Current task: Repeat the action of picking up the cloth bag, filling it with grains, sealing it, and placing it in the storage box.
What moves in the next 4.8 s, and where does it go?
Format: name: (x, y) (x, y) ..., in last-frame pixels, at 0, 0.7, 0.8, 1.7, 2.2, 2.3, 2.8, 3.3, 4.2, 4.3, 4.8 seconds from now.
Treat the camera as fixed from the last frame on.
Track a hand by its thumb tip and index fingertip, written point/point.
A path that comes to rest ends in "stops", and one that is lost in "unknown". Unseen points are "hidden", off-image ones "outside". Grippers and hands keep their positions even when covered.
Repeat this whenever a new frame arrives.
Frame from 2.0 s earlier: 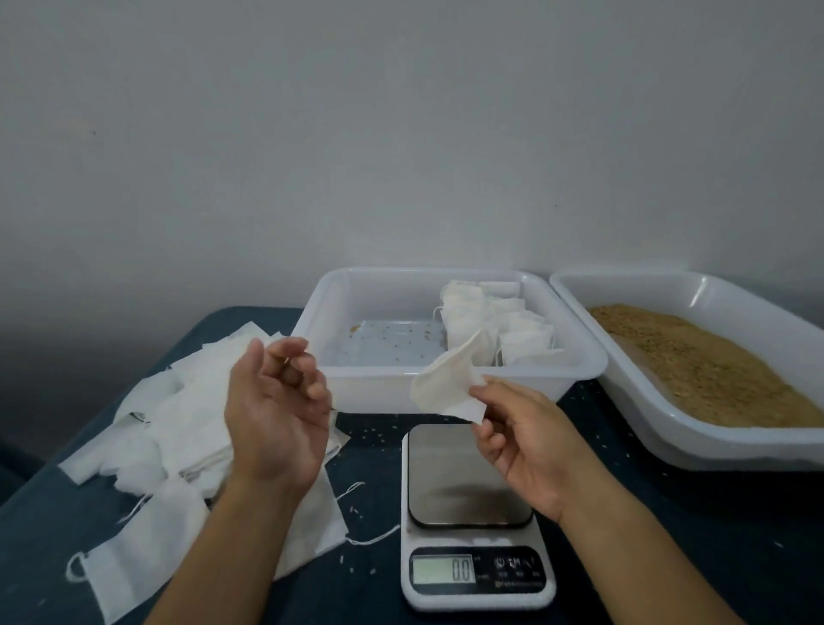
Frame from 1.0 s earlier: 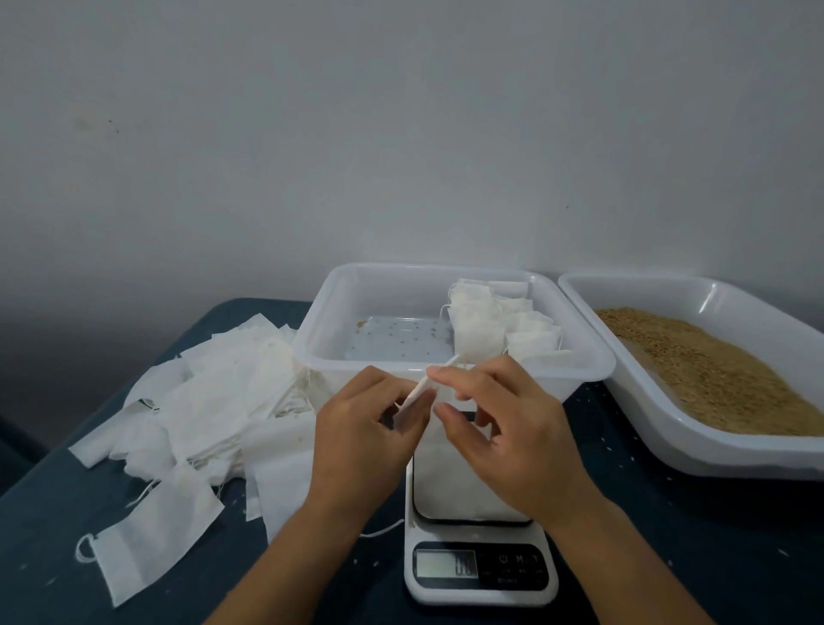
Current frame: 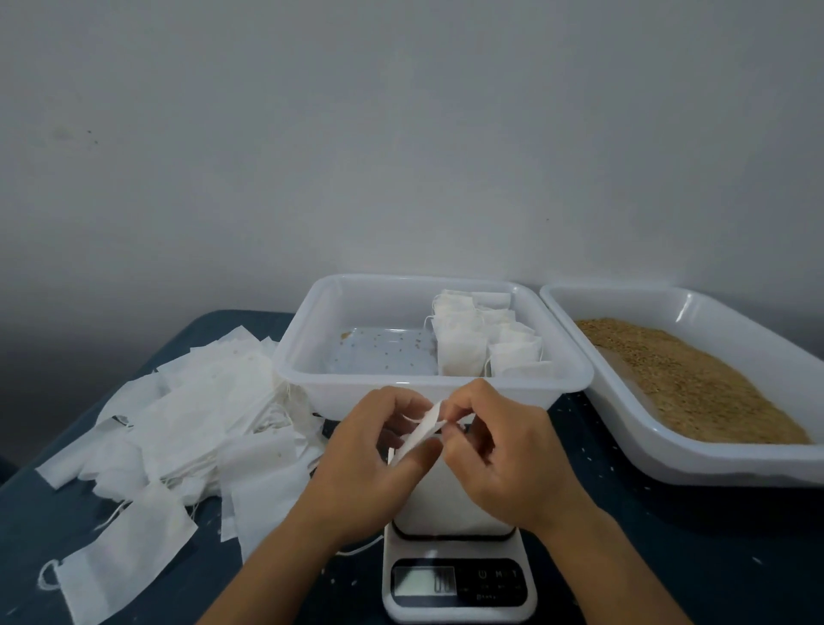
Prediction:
white cloth drawstring bag: (420, 434) (427, 440) (424, 436) (455, 423) (458, 429) (458, 428) (453, 429) (449, 423) (366, 406) (364, 405) (366, 412)
clear plastic scoop: (626, 378) (626, 378) (626, 378) (623, 369) (641, 364) (660, 347) (634, 361) (618, 342) (437, 391) (436, 394) (447, 401)
left hand: (437, 436)/(433, 412) (452, 473)/(474, 434) (454, 480)/(478, 450) (486, 443)/(475, 416) (486, 448)/(473, 421) (486, 442)/(471, 425) (478, 440)/(460, 431) (481, 438)/(470, 410) (393, 414)/(385, 399) (390, 413)/(379, 400) (390, 417)/(376, 406)
right hand: (447, 426)/(445, 422) (436, 435)/(451, 454) (433, 434)/(459, 457) (634, 387)/(641, 396) (662, 358)/(695, 366) (688, 350)/(707, 349) (631, 359)/(655, 377) (635, 344)/(642, 367) (525, 411)/(513, 373) (525, 408)/(511, 376) (530, 407)/(518, 379)

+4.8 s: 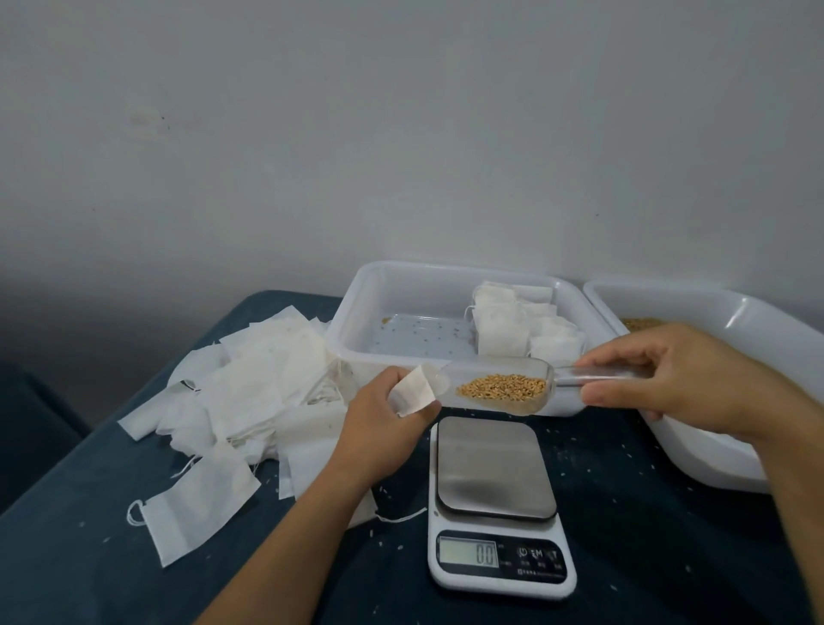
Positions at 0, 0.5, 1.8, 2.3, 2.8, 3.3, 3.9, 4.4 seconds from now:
white cloth drawstring bag: (415, 393) (436, 410) (438, 414) (429, 402) (430, 389) (456, 445) (481, 407) (484, 408)
clear plastic scoop: (505, 385) (503, 397) (503, 384) (507, 386) (483, 314) (458, 307) (525, 291) (504, 309)
left hand: (437, 399)/(424, 388) (457, 424)/(446, 405) (462, 421)/(451, 418) (455, 407)/(442, 409) (459, 401)/(461, 384) (494, 450)/(520, 441) (474, 386)/(497, 392) (475, 401)/(486, 407)
right hand: (589, 396)/(571, 370) (583, 395)/(564, 360) (586, 370)/(573, 348) (607, 391)/(586, 365) (549, 372)/(535, 346) (473, 420)/(493, 416) (516, 389)/(536, 400) (500, 398)/(529, 407)

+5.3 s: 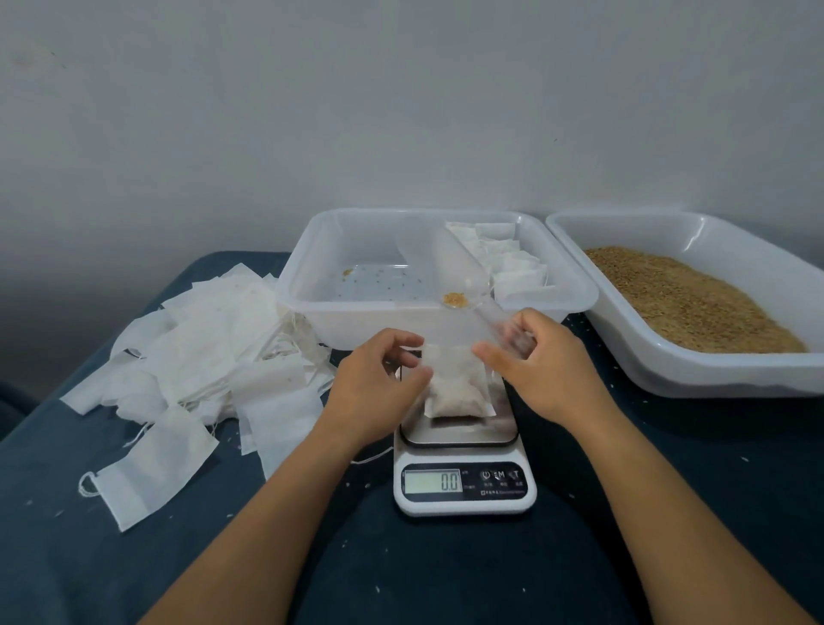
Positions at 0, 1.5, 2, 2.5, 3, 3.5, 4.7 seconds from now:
white cloth drawstring bag: (457, 384) (457, 383) (457, 383) (457, 378) (495, 262) (602, 225) (627, 232)
clear plastic scoop: (445, 271) (640, 280) (641, 308) stops
left hand: (425, 367)/(424, 343) (415, 355)/(406, 348) (429, 364)/(428, 343) (437, 363)/(425, 351) (503, 283)/(499, 276) (597, 238)/(596, 236) (619, 248)/(617, 243)
right hand: (473, 343)/(508, 349) (660, 292)/(680, 311) (614, 251)/(614, 251) (456, 361)/(451, 343) (523, 226)/(530, 233) (642, 199)/(653, 225) (684, 200)/(671, 226)

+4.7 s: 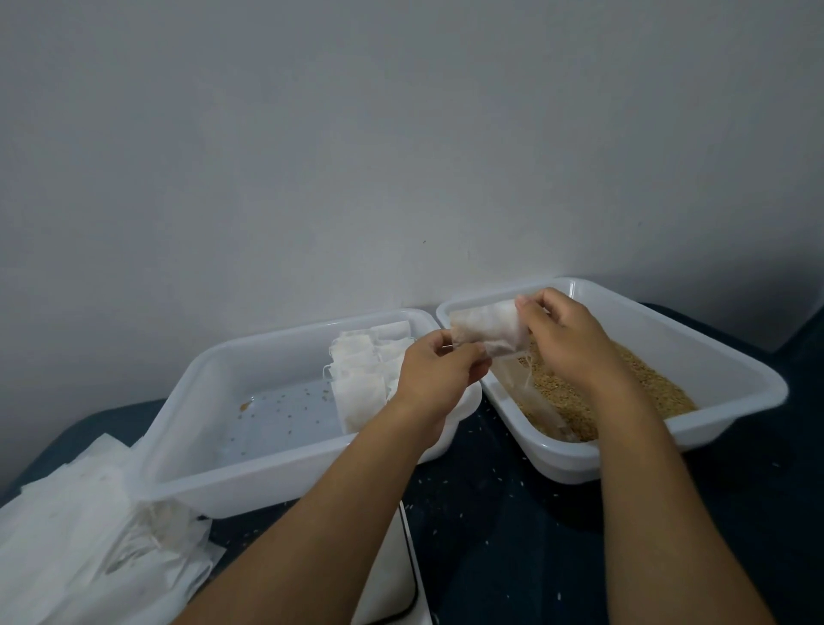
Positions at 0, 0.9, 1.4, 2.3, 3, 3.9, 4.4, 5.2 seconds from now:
white cloth drawstring bag: (489, 327) (445, 362) (374, 393) (489, 327) (479, 332) (330, 452) (338, 500) (350, 531)
left hand: (481, 349)/(480, 342) (464, 394)/(448, 367) (393, 427)/(377, 398) (476, 354)/(478, 342) (475, 360)/(470, 341) (343, 500)/(333, 451) (303, 495)/(303, 504) (321, 534)/(319, 516)
right hand: (521, 296)/(519, 321) (446, 320)/(438, 307) (380, 347)/(388, 357) (512, 304)/(518, 320) (501, 299)/(501, 307) (334, 446)/(344, 454) (345, 489)/(337, 492) (369, 555)/(357, 499)

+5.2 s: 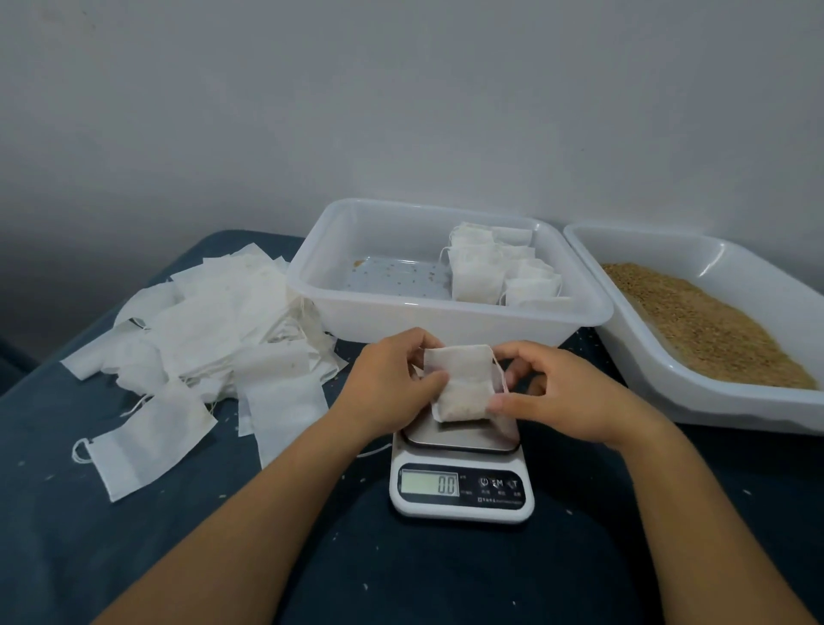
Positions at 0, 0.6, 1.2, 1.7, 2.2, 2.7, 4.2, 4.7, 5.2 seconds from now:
white cloth drawstring bag: (462, 383) (460, 384) (460, 384) (460, 388) (457, 331) (470, 268) (477, 284) stops
white cloth drawstring bag: (287, 415) (287, 415) (287, 415) (287, 415) (287, 415) (287, 415) (287, 415) (287, 430) (362, 373)
left hand: (442, 375)/(444, 359) (377, 335)/(374, 342) (379, 345)/(377, 350) (381, 346)/(379, 352) (383, 344)/(380, 352) (384, 342)/(381, 351) (185, 235)/(248, 255) (215, 234)/(275, 257) (253, 248)/(297, 280)
right hand: (486, 402)/(481, 358) (513, 362)/(514, 379) (513, 348)/(513, 365) (474, 341)/(474, 354) (477, 284)/(481, 299) (485, 236)/(486, 245) (287, 463)/(288, 441) (289, 444)/(302, 432) (371, 369)/(375, 384)

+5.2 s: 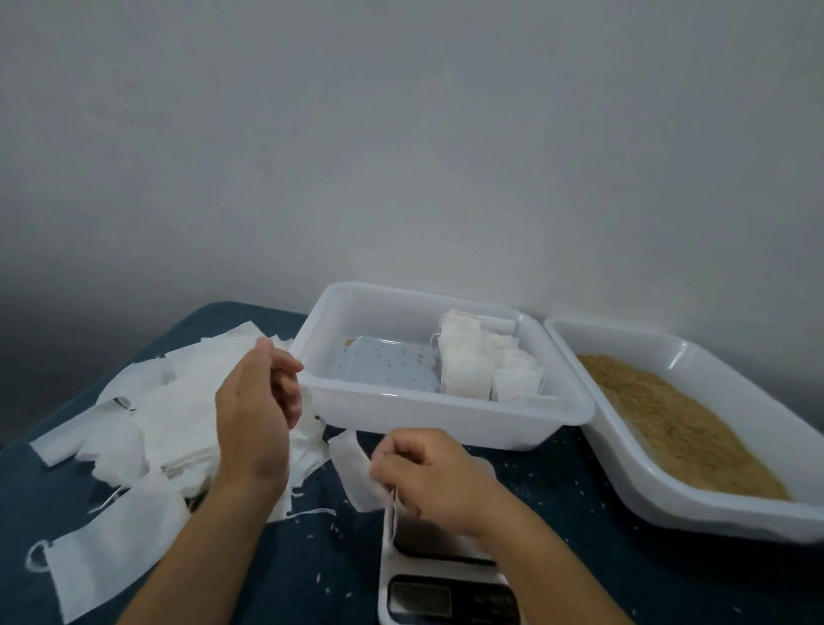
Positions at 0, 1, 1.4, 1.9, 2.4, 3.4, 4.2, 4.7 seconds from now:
clear plastic scoop: (617, 415) (617, 415) (617, 415) (617, 415) (617, 415) (617, 415) (655, 403) (616, 394)
white cloth drawstring bag: (359, 472) (437, 418) (417, 429) (423, 486) (420, 497) (507, 449) (507, 454) (495, 458)
left hand: (267, 345)/(306, 377) (424, 433)/(440, 444) (412, 433)/(391, 457) (416, 451)/(391, 472) (453, 442)/(466, 436) (535, 478)/(528, 445) (525, 479)/(501, 456) (503, 481)/(484, 468)
right hand: (369, 469)/(373, 485) (445, 430)/(442, 450) (439, 453)/(441, 470) (428, 493)/(423, 477) (451, 459)/(444, 464) (634, 370)/(638, 370) (682, 404)/(689, 404) (624, 402)/(634, 411)

